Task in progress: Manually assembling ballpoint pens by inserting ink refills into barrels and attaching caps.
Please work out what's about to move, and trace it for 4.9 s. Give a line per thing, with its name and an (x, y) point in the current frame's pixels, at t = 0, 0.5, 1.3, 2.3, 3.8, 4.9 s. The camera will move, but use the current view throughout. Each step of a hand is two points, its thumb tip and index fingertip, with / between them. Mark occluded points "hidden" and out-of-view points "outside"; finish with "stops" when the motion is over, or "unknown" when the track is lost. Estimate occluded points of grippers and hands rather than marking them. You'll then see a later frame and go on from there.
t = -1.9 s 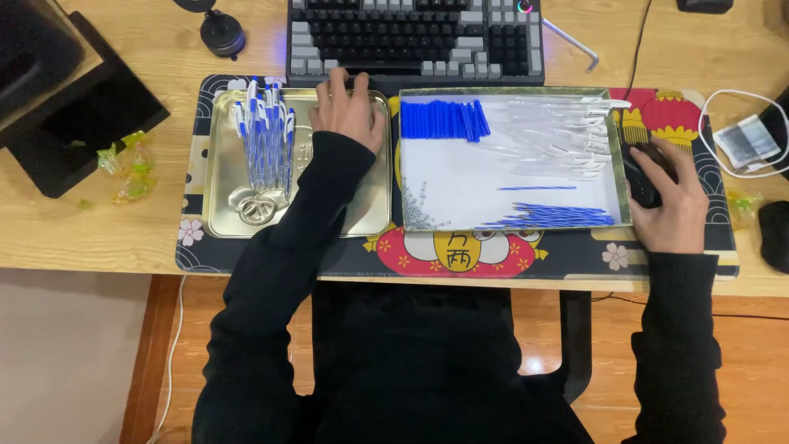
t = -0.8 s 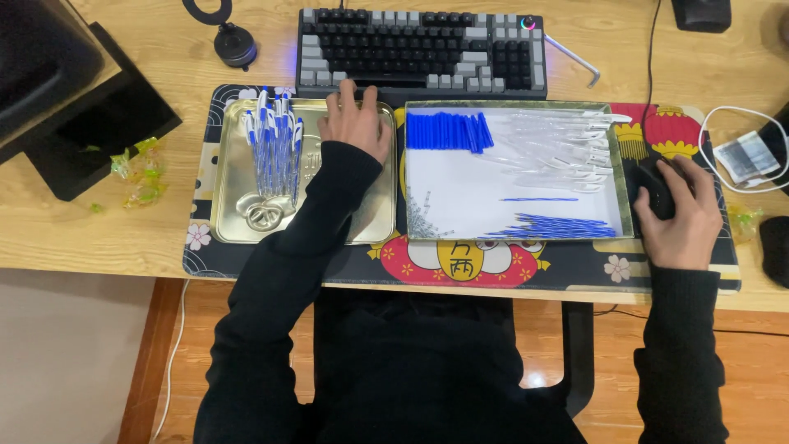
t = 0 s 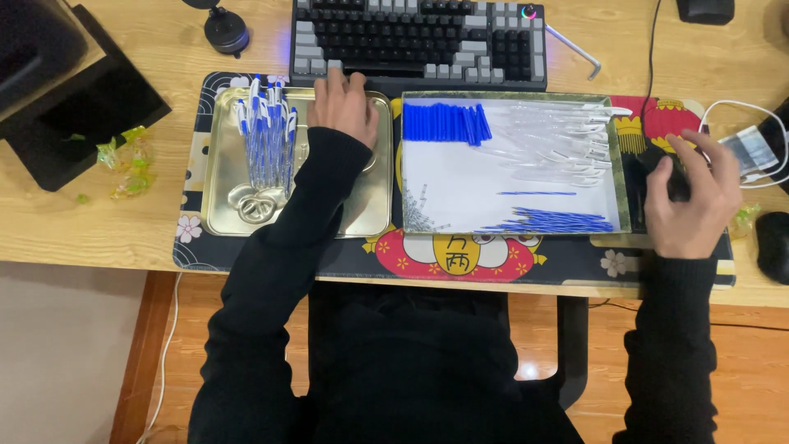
clear pen barrel with white clip: hidden hidden (274, 79) (428, 132) (436, 121) (442, 124)
blue pen plunger cap: hidden hidden hidden (439, 82) (460, 80) (471, 83)
left hand: (366, 106)/(359, 86) (310, 83)/(300, 88) (302, 111)/(290, 82) (435, 101)/(443, 87) (439, 124)/(440, 105) (443, 125)/(449, 109)
right hand: (673, 159)/(670, 140) (458, 163)/(461, 161) (460, 163)/(459, 157) (413, 172)/(416, 174) (430, 169)/(447, 182) (447, 161)/(461, 179)

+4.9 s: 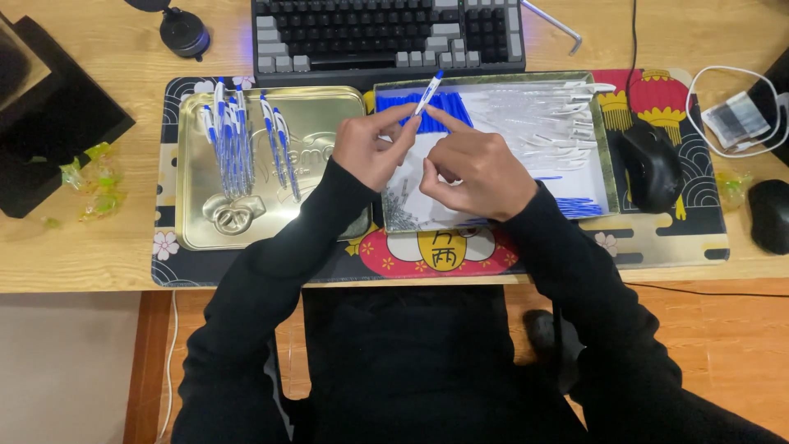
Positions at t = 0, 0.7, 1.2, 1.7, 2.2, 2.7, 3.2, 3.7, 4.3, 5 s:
clear pen barrel with white clip: (414, 120) (414, 121) (415, 125) (427, 144) (425, 142) (407, 124) (410, 129) (414, 130) (414, 128) (402, 137)
blue pen plunger cap: (440, 74) (439, 78) (444, 80) (474, 115) (488, 104) (468, 89) (462, 114) hidden hidden hidden
left hand: (415, 122)/(420, 103) (415, 122)/(418, 102) (420, 130)/(423, 111) (435, 145)/(446, 124) (423, 144)/(445, 141) (404, 127)/(428, 124) (407, 130)/(429, 117) (409, 132)/(431, 119) (406, 131)/(429, 119) (403, 146)/(416, 132)
right hand: (421, 160)/(437, 178) (420, 165)/(436, 180) (419, 156)/(431, 176) (479, 90)/(482, 140) (504, 86)/(491, 107) (477, 105)/(471, 83) (460, 131)/(451, 116) (453, 134)/(452, 120) (453, 130)/(450, 120) (432, 170)/(417, 142)

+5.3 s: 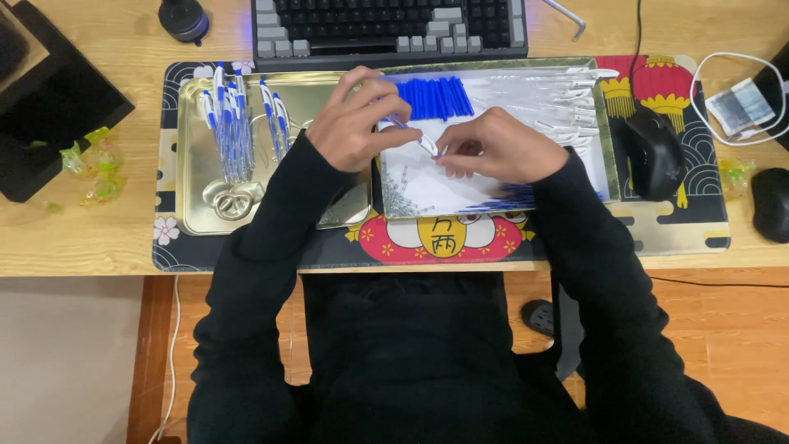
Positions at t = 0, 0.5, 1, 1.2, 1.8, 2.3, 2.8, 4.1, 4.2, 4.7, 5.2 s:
clear pen barrel with white clip: (407, 131) (375, 142) (396, 156) (422, 169) (433, 170) (468, 172) (581, 81) hidden hidden hidden hidden
clear pen barrel with white clip: (270, 118) (270, 118) (270, 118) (270, 118) (270, 118) (270, 118) (270, 118) (309, 97) (339, 80) (402, 85) (411, 89)
blue pen plunger cap: (263, 81) (263, 81) (263, 81) (263, 81) (263, 81) (263, 81) (263, 81) (328, 58) (365, 35) (431, 34) (438, 38)
thin blue ink refill: (436, 157) (520, 162) (529, 165) (543, 165) (543, 165) (543, 165) (543, 165) hidden hidden hidden hidden
left hand: (414, 135)/(415, 128) (386, 147)/(384, 137) (377, 139)/(403, 138) (407, 167)/(425, 149) (426, 173)/(438, 160) (448, 168)/(457, 162) (406, 106)/(405, 61) (314, 89)/(315, 78) (343, 76)/(348, 56) (404, 91)/(414, 54) (409, 98)/(420, 57)
right hand: (442, 169)/(434, 158) (567, 175)/(557, 156) (579, 185)/(572, 168) (551, 188)/(543, 178) (543, 184)/(538, 179) (490, 183)/(479, 162) (555, 108)/(548, 90) (446, 115)/(445, 110) (431, 129)/(435, 128) (411, 133)/(431, 153) (406, 137)/(425, 154)

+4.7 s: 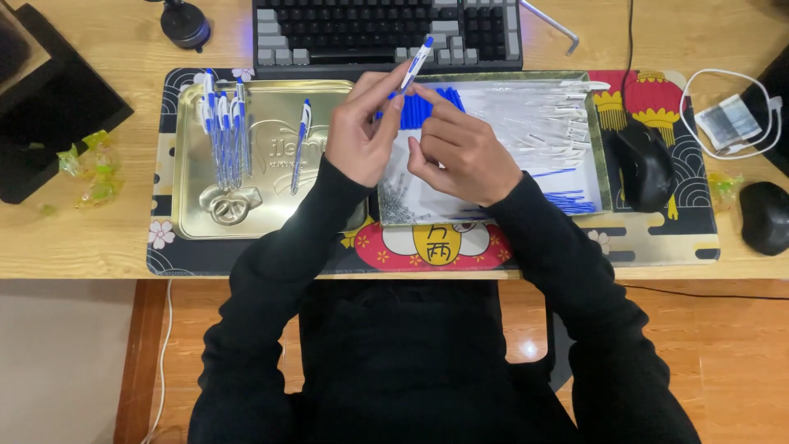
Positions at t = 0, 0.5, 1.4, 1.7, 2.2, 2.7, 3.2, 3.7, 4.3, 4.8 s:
clear pen barrel with white clip: (399, 90) (409, 93) (412, 120) (380, 110) (379, 107) (393, 106) (420, 127) (399, 149) (438, 144) (555, 95)
blue pen plunger cap: (428, 42) (436, 46) (467, 93) (505, 53) (450, 108) (458, 104) hidden hidden hidden hidden
thin blue ink refill: hidden hidden hidden (431, 75) (432, 95) (433, 114) (434, 131) (478, 164) (529, 172) (534, 176)
left hand: (400, 97)/(410, 61) (405, 104)/(417, 63) (416, 128)/(427, 100) (379, 109)/(398, 86) (382, 107)/(396, 85) (386, 106)/(404, 88) (420, 128)/(435, 138) (387, 135)/(403, 133) (435, 139)/(442, 137) (428, 106)/(435, 64)
right hand: (407, 137)/(427, 157) (403, 141)/(421, 158) (486, 74)/(475, 118) (539, 46)/(514, 73) (446, 120)/(444, 106) (441, 118)/(446, 101) (432, 148)/(426, 148) (498, 176)/(483, 158) (553, 192)/(539, 167) (569, 112)/(572, 102)

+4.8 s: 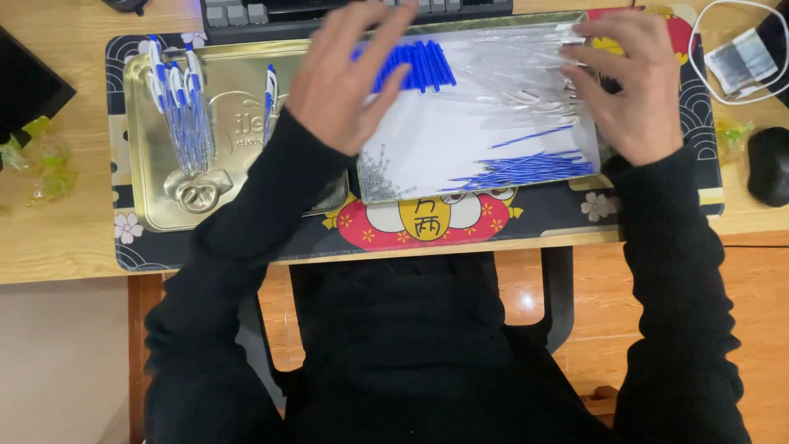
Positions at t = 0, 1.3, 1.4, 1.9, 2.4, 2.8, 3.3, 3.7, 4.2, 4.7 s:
clear pen barrel with white clip: hidden (199, 65) (213, 58) (330, 24) (350, 40) (378, 80) (308, 55) (328, 67) (346, 86) (328, 118)
blue pen plunger cap: hidden (210, 6) outside outside outside (430, 36) (412, 19) (418, 65) hidden hidden
thin blue ink refill: hidden hidden hidden hidden hidden hidden (327, 5) (347, 28) (361, 99) (413, 136)
left hand: (402, 65)/(406, 14) (205, 59)/(206, 31) (215, 48)/(222, 18) (331, 24)/outside (350, 54)/(351, 2) (379, 84)/(395, 51) (316, 63)/(326, 30) (343, 78)/(344, 45) (361, 76)/(368, 84) (318, 101)/(333, 114)
right hand: (565, 62)/(568, 49) outside (573, 342)/(492, 339) (368, 114)/(386, 131) (402, 83)/(414, 128) (424, 13)/(443, 79) (429, 31)/(428, 13) (400, 73)/(411, 55) (392, 114)/(377, 89) (464, 139)/(448, 125)

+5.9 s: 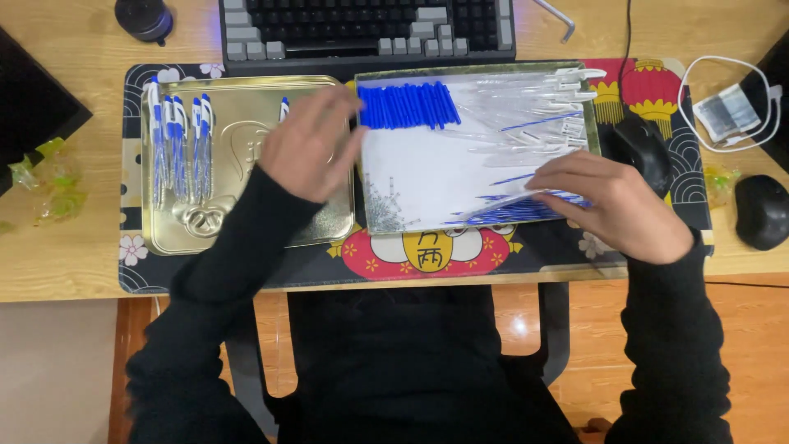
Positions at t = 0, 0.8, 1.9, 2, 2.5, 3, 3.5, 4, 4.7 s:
clear pen barrel with white clip: (518, 197) (536, 183) hidden hidden hidden hidden hidden hidden hidden
clear pen barrel with white clip: (284, 113) (295, 143) (394, 117) (397, 124) (387, 142) (320, 140) (361, 168) (348, 182) (388, 179)
blue pen plunger cap: (285, 100) (305, 108) (429, 59) (434, 68) (442, 115) (442, 99) hidden hidden hidden
thin blue ink refill: hidden hidden hidden hidden hidden hidden hidden (454, 198) (532, 174)
left hand: (361, 134)/(354, 102) (306, 146)/(281, 146) (392, 134)/(403, 92) (392, 140)/(402, 95) (371, 154)/(397, 121) (316, 147)/(332, 125) (341, 177)/(380, 166) (341, 175)/(350, 183) (373, 165)/(405, 176)
right hand: (540, 207)/(526, 187) (527, 196)/(511, 182) (393, 179)/(407, 197) (390, 186)/(411, 207) (430, 115)/(441, 139) (434, 98)/(445, 100) (418, 143)/(407, 122) (450, 211)/(435, 200) (559, 141)/(557, 130)

